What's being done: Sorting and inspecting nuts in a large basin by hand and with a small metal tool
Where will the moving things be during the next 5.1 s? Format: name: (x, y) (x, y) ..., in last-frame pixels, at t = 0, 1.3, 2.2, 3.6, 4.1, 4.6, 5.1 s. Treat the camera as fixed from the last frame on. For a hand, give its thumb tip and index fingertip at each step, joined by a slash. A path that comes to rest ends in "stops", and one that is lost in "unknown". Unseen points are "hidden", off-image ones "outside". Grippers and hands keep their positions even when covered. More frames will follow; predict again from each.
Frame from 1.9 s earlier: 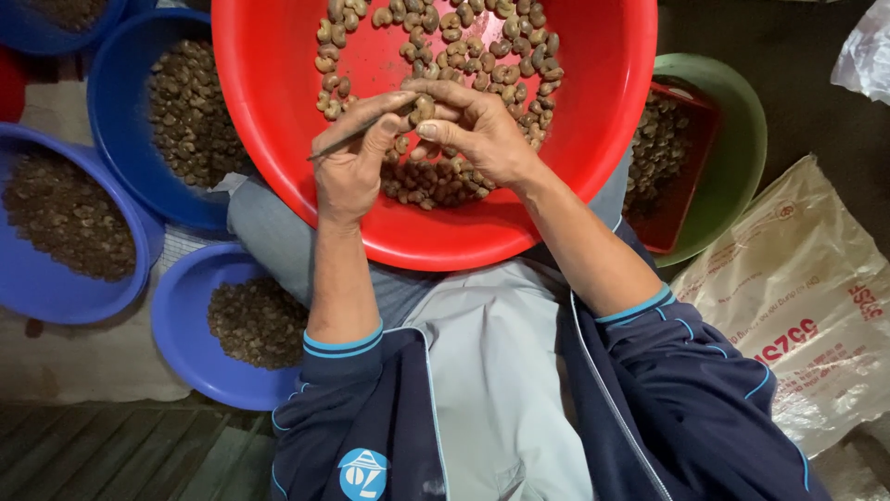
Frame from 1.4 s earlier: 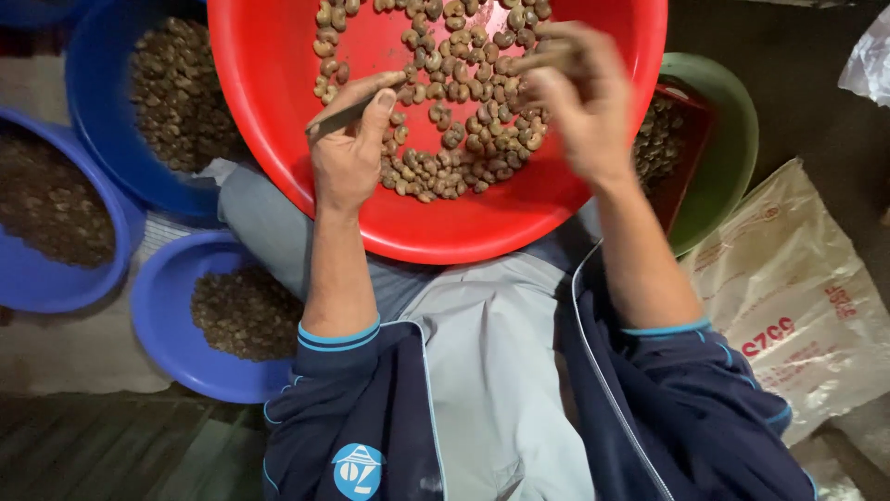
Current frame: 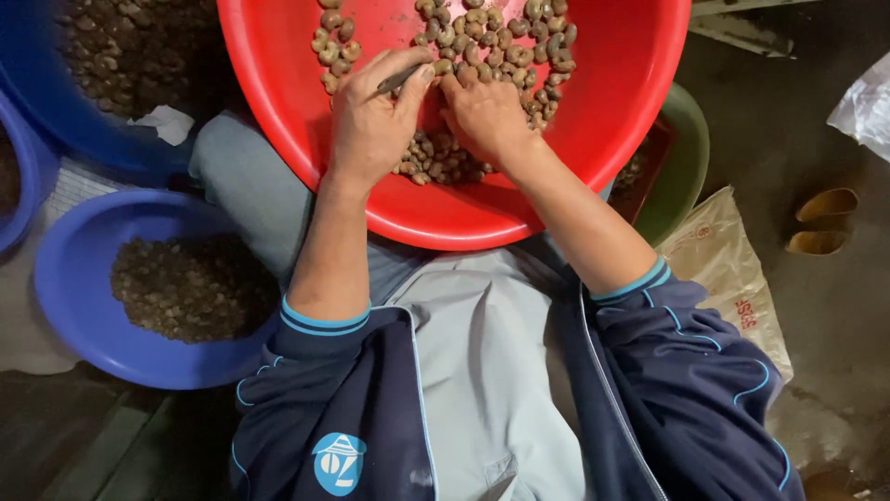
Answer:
cashew nut: hidden (461, 59) (470, 61) (468, 71) (467, 72) (692, 104) hidden
left hand: (429, 74)/(429, 55) (442, 82)/(448, 58) (443, 90)/(450, 65) (443, 87)/(450, 61) (445, 93)/(452, 68) (430, 78)/(435, 59) (431, 73)/(435, 53)
right hand: (451, 103)/(457, 79) (466, 83)/(462, 35) (478, 81)/(462, 35) (453, 94)/(464, 47) (455, 90)/(469, 48) (661, 114)/(705, 86) (678, 180)/(698, 178)

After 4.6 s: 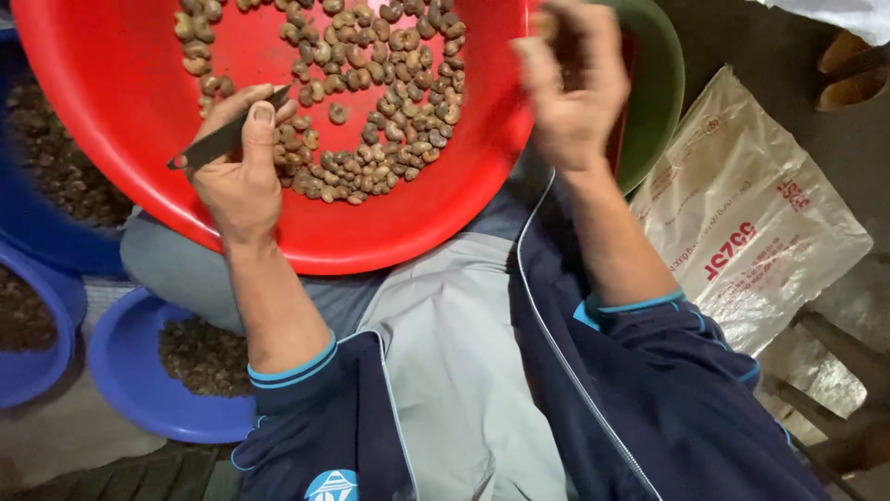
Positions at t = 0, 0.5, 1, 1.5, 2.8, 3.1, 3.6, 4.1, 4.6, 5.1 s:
small metal knife: (228, 134) (234, 123) (243, 122) (245, 122) (251, 145) (251, 147) (248, 145) (241, 143) (241, 144) (251, 144)
cashew nut: hidden hidden hidden hidden (317, 85) (317, 92) (310, 101) stops
left hand: (266, 112)/(262, 90) (268, 104)/(264, 82) (273, 106)/(269, 83) (273, 104)/(267, 81) (302, 127)/(302, 103) (301, 129)/(302, 107) (298, 125)/(296, 102) (288, 124)/(285, 96) (289, 126)/(286, 99) (297, 127)/(293, 101)
right hand: (520, 47)/(542, 2) (607, 90)/(630, 78) (404, 133)/(396, 112) (418, 151)/(404, 130) (328, 115)/(306, 60) (331, 121)/(308, 68) (321, 122)/(301, 73) stops

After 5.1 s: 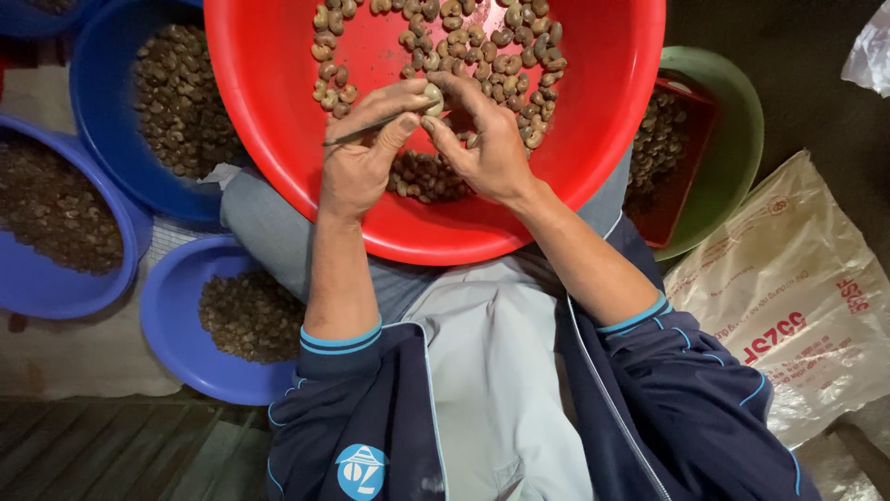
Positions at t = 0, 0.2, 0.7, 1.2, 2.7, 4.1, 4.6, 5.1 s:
small metal knife: (373, 127) (372, 125) (368, 130) (370, 135) (376, 112) (361, 125) (358, 127) (354, 129)
left hand: (414, 121)/(418, 98) (416, 119)/(420, 93) (417, 126)/(423, 104) (420, 129)/(425, 106) (401, 107)/(404, 83) (404, 115)/(415, 95) (399, 109)/(413, 95) (399, 108)/(411, 90)
right hand: (429, 127)/(433, 77) (434, 127)/(426, 88) (450, 112)/(425, 83) (455, 110)/(428, 95) (494, 123)/(498, 112) (424, 111)/(427, 84) (420, 110)/(429, 88) (417, 116)/(425, 96)

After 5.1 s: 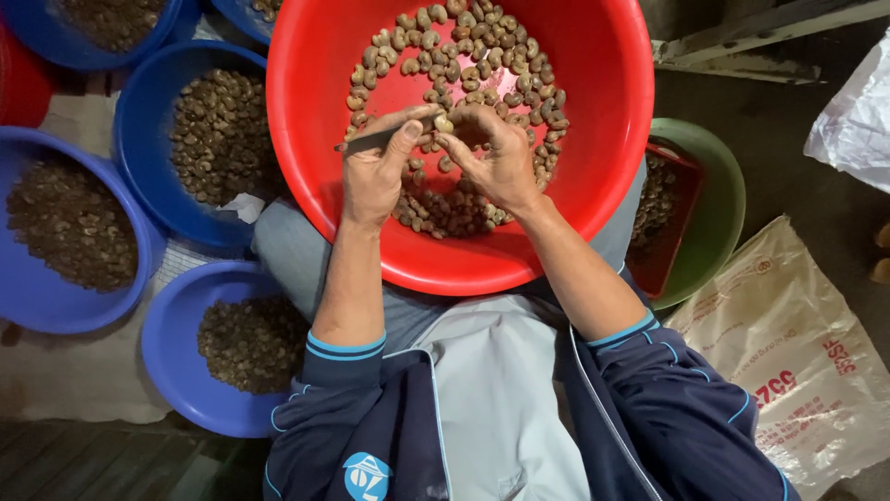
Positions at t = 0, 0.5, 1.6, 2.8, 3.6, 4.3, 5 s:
small metal knife: (378, 139) (394, 141) (376, 135) (407, 137) (399, 134) (396, 139) (404, 145)
left hand: (420, 124)/(431, 110) (436, 129)/(445, 116) (413, 124)/(419, 105) (426, 132)/(425, 111) (430, 129)/(433, 109) (436, 133)/(443, 114) (445, 140)/(451, 124)
right hand: (433, 134)/(442, 117) (444, 134)/(444, 119) (518, 108)/(503, 104) (528, 137)/(531, 128) (499, 142)/(504, 132) (452, 135)/(451, 100) (452, 144)/(449, 111)

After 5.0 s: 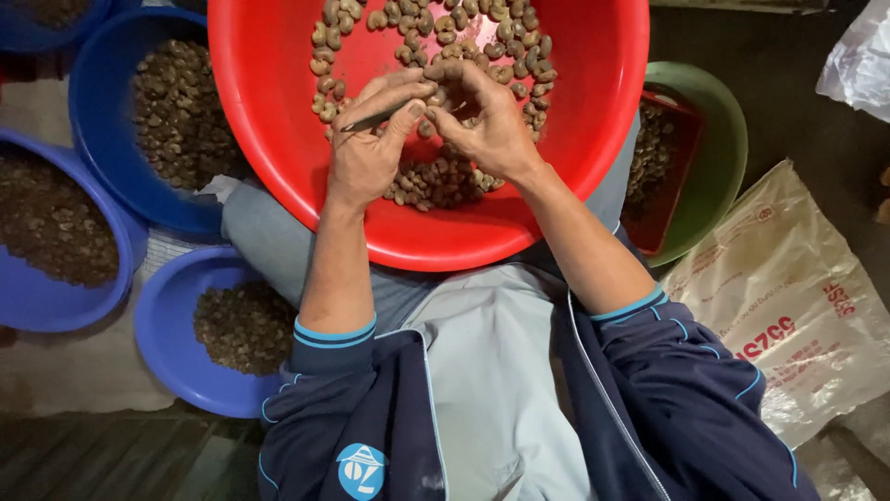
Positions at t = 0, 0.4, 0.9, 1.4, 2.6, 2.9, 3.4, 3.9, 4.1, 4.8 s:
small metal knife: (378, 117) (372, 118) (373, 119) (371, 114) (370, 107) (373, 110) (396, 113) (372, 123) stops
left hand: (423, 108)/(428, 90) (421, 108)/(425, 87) (420, 107)/(426, 87) (420, 106)/(424, 84) (401, 92)/(408, 75) (404, 96)/(406, 74) (410, 106)/(409, 85) (418, 107)/(428, 83) (421, 109)/(432, 87) (420, 116)/(433, 97)
right hand: (431, 112)/(426, 75) (437, 108)/(431, 68) (434, 107)/(428, 68) (436, 103)/(424, 78) (688, 167)/(712, 157) (636, 81)/(645, 52) (534, 86)/(532, 69) (451, 101)/(442, 70) (444, 110)/(439, 67) (429, 120)/(446, 88)

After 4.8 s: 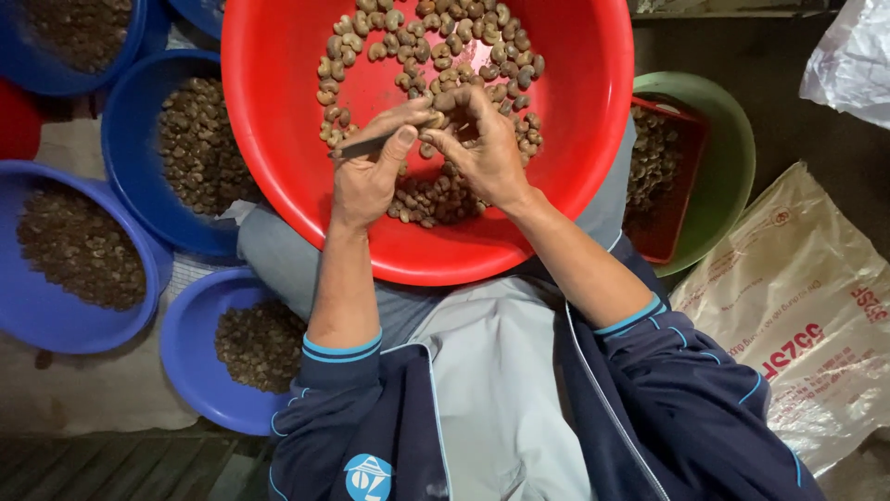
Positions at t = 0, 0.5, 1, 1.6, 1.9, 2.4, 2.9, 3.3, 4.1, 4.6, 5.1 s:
small metal knife: (370, 145) (367, 147) (369, 143) (372, 142) (370, 135) (369, 131) (366, 137) (362, 138) (342, 134) (355, 140) (361, 141)
left hand: (413, 134)/(425, 115) (413, 135)/(424, 118) (412, 130)/(420, 108) (406, 120)/(416, 105) (405, 117)/(408, 99) (400, 115)/(404, 100) (392, 122)/(396, 103) (386, 117)/(392, 103) (363, 111)/(370, 90) (374, 117)/(379, 97) (386, 121)/(399, 100)
right hand: (424, 136)/(438, 106) (423, 138)/(440, 106) (423, 137)/(439, 112) (485, 119)/(486, 107) (716, 118)/(717, 110) (719, 142)/(726, 141) (491, 93)/(488, 69) (466, 92)/(471, 63) (478, 68)/(477, 46) (431, 92)/(435, 80) (418, 124)/(421, 101)

